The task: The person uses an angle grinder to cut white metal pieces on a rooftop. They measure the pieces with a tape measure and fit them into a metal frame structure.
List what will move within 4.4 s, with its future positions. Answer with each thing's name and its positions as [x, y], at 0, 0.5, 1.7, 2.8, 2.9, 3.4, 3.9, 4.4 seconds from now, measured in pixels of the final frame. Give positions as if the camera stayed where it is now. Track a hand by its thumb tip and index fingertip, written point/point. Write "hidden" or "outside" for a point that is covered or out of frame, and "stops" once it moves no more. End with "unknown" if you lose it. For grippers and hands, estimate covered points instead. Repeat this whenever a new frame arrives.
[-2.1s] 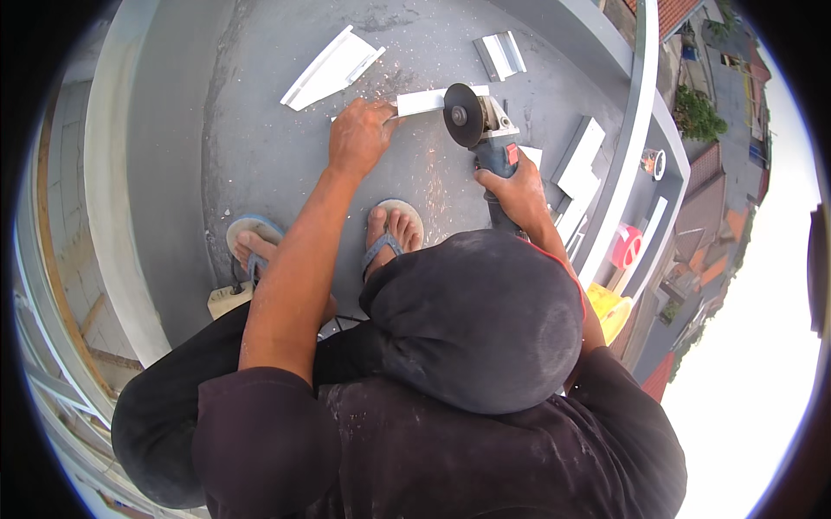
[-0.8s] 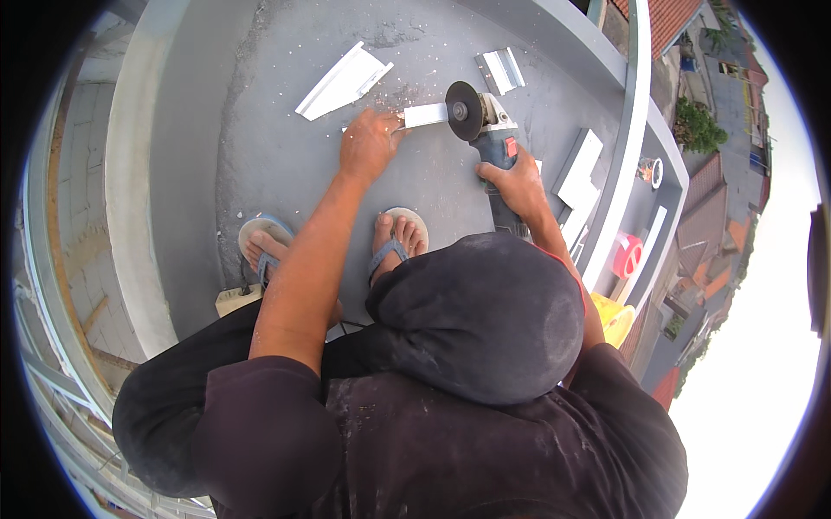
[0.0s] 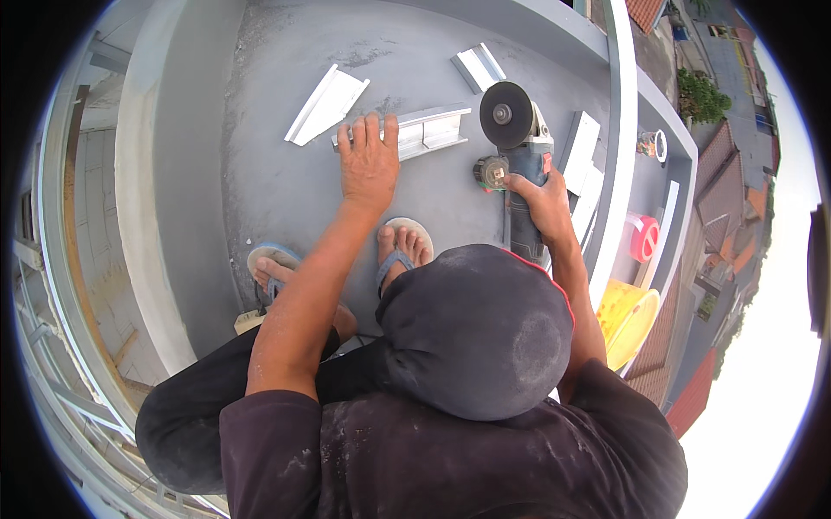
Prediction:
angle grinder: [525, 158] [520, 163] [515, 172] [482, 155] stops
left hand: [396, 158]/[384, 117] [384, 149]/[374, 135] [403, 144]/[387, 122] stops
right hand: [507, 180]/[516, 169] [503, 189]/[511, 175] [500, 195]/[510, 176] [471, 183]/[488, 168] [471, 182]/[489, 167] [469, 178]/[487, 166] stops

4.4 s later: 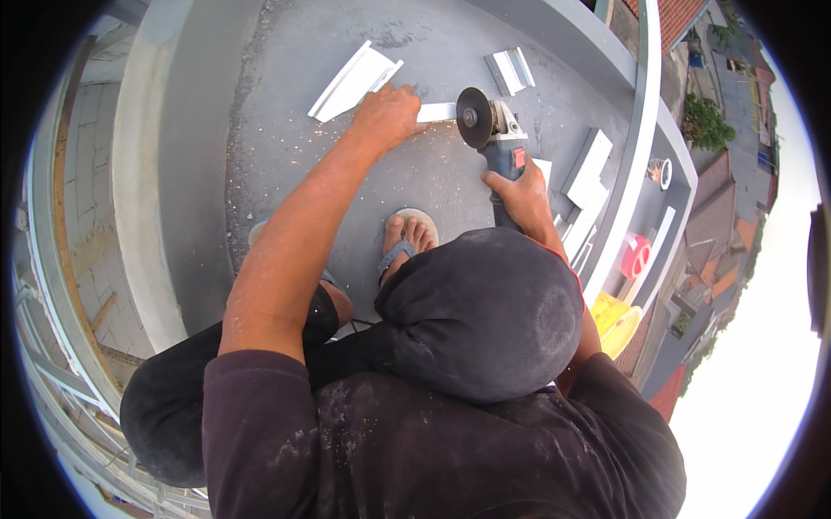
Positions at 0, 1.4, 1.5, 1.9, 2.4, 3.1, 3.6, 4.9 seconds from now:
angle grinder: [503, 153] [529, 172] [525, 173] [498, 162] [491, 171] [492, 161] [511, 185] [530, 186]
tapered white metal channel piece: [434, 113] [430, 109] [427, 113] [419, 117] [418, 117] [419, 116] [410, 125] [402, 137]
tapered white metal channel piece: [355, 79] [355, 79] [355, 79] [355, 79] [355, 79] [355, 79] [355, 79] [358, 111]
left hand: [423, 128]/[406, 113] [439, 140]/[412, 86] [429, 150]/[405, 100] [404, 142]/[410, 96] [408, 141]/[410, 97] [407, 142]/[409, 97] [395, 143]/[416, 103] [341, 99]/[358, 96]
right hand: [487, 177]/[504, 165] [512, 198]/[523, 181] [511, 199]/[522, 180] [491, 187]/[504, 171] [480, 197]/[496, 183] [482, 187]/[498, 174] [525, 183]/[501, 196] [510, 215]/[502, 206]

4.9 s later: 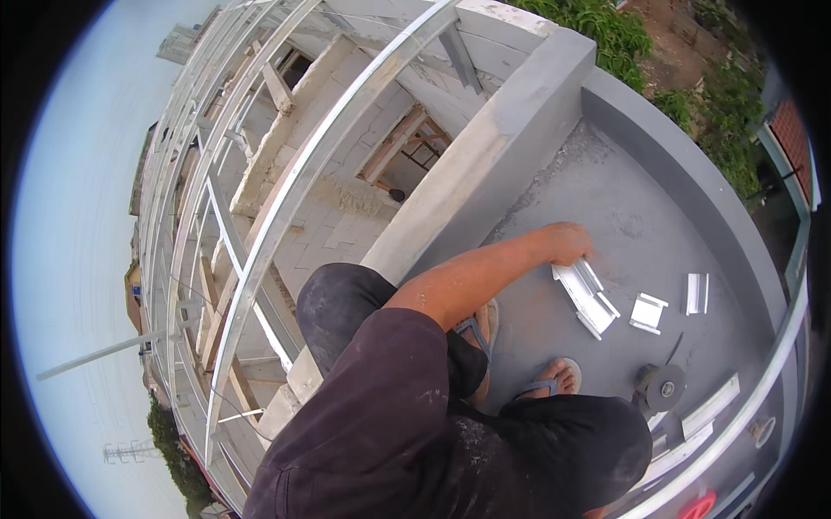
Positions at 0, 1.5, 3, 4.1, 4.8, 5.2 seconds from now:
angle grinder: [660, 392] [632, 366] [619, 395] [620, 395] [619, 394] [618, 402]
tapered white metal channel piece: [593, 309] hidden [554, 257] [597, 187] stops
tapered white metal channel piece: [575, 272] [571, 169] stops
left hand: [569, 257]/[580, 261] [573, 282]/[552, 297] [553, 277]/[551, 264] [563, 214]/[545, 173] [532, 212]/[542, 172] [456, 257]/[459, 201]
right hand: [632, 407]/[632, 400] [604, 386]/[623, 369] [601, 409]/[627, 399] [598, 410]/[627, 402] [597, 404]/[625, 400] [595, 411]/[622, 409]

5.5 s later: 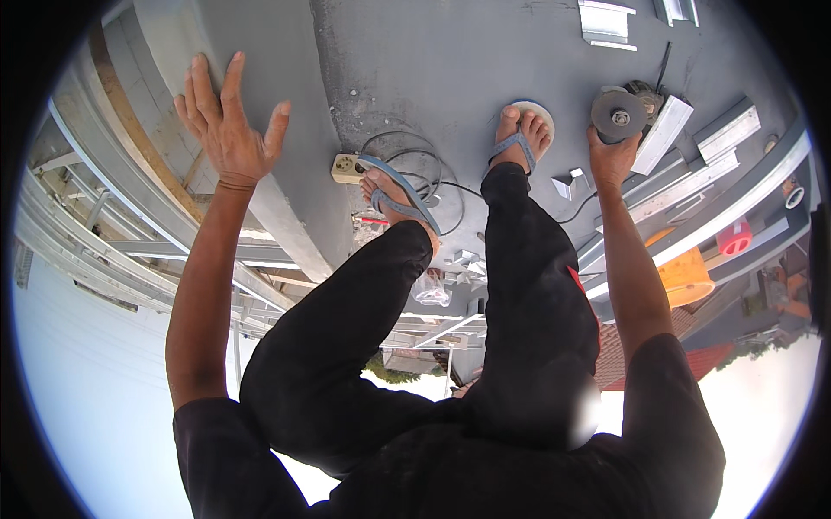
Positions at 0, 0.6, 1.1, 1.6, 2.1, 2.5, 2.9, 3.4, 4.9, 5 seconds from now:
angle grinder: [617, 126] [608, 127] [614, 145] [614, 145] [614, 145] [614, 145] [615, 126] [602, 149] [576, 197] [574, 201]
rectangular white metal channel piece: [661, 134] [661, 134] [661, 134] [686, 131] [471, 46] [484, 31] stops
left hand: [292, 104]/[244, 57] [274, 108]/[251, 65] [248, 77]/[229, 52] [256, 68]/[238, 45] [266, 70]/[249, 45] [261, 73]/[247, 48] [302, 70]/[272, 44] [550, 144]/[528, 86] [551, 233]/[570, 194] [551, 238]/[569, 195]
right hand: [590, 126]/[623, 123] [581, 124]/[618, 121] [620, 135]/[656, 149] [651, 140]/[680, 154] [526, 64]/[512, 29] [622, 150]/[650, 156] [594, 123]/[629, 121] [578, 146]/[613, 139] [596, 196]/[571, 170] [587, 195]/[571, 171]

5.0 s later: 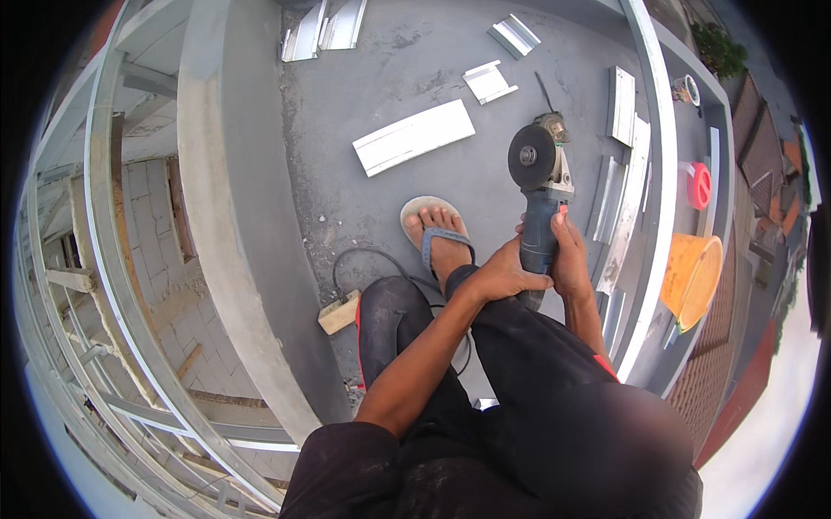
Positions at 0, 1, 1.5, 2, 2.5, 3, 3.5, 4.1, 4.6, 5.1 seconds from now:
angle grinder: [543, 208] [572, 218] [563, 192] [564, 201] [544, 187] [571, 187] [546, 196] [526, 193] [524, 187] [522, 185]
rectangular white metal channel piece: [413, 136] [435, 119] [435, 125] [435, 125] [435, 125] [435, 125] [458, 145] stops
left hand: [553, 284]/[546, 243] [455, 157]/[406, 144] [576, 271]/[552, 239] [559, 284]/[548, 264] [559, 271]/[547, 250] [506, 211]/[470, 185] [451, 187]/[427, 163] [449, 189]/[426, 169] stops
right hand: [555, 211]/[533, 212] [557, 229]/[565, 223] [584, 200]/[556, 198] [580, 209]/[553, 209] [559, 185]/[537, 196] [553, 200]/[567, 192] [536, 215]/[551, 202] [518, 218]/[538, 208] stops

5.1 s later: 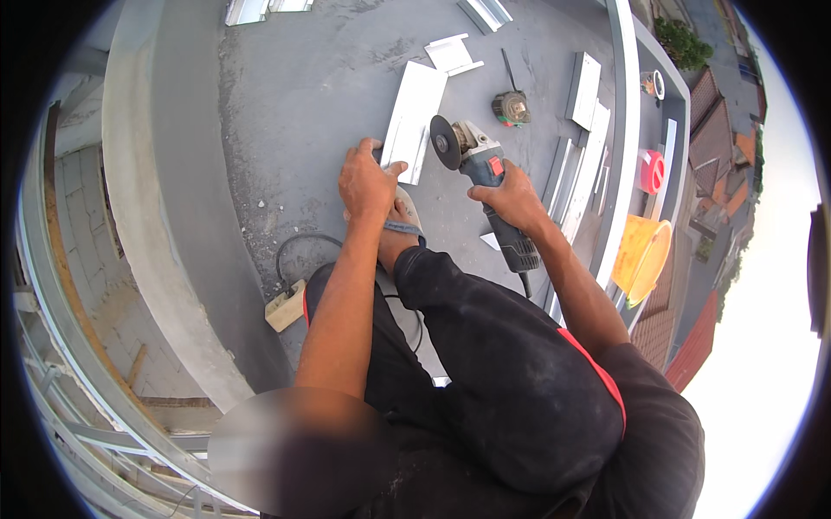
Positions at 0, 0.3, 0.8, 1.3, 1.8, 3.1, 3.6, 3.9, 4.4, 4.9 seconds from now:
angle grinder: [482, 166] [483, 162] [486, 163] [481, 170] [480, 166] [482, 153] [481, 141] [481, 136] [480, 130] [478, 125]
left hand: [402, 165]/[374, 147] [404, 165]/[375, 148] [404, 165]/[375, 147] [403, 165]/[374, 147] [402, 166]/[376, 149] [405, 165]/[383, 135] stops
right hand: [473, 193]/[494, 182] [474, 189]/[495, 177] [476, 190]/[494, 179] [474, 195]/[492, 184] [471, 193]/[492, 180] [476, 177]/[492, 166] [471, 168]/[488, 153] [471, 163]/[488, 148] [473, 156]/[487, 147] [471, 150]/[487, 138]

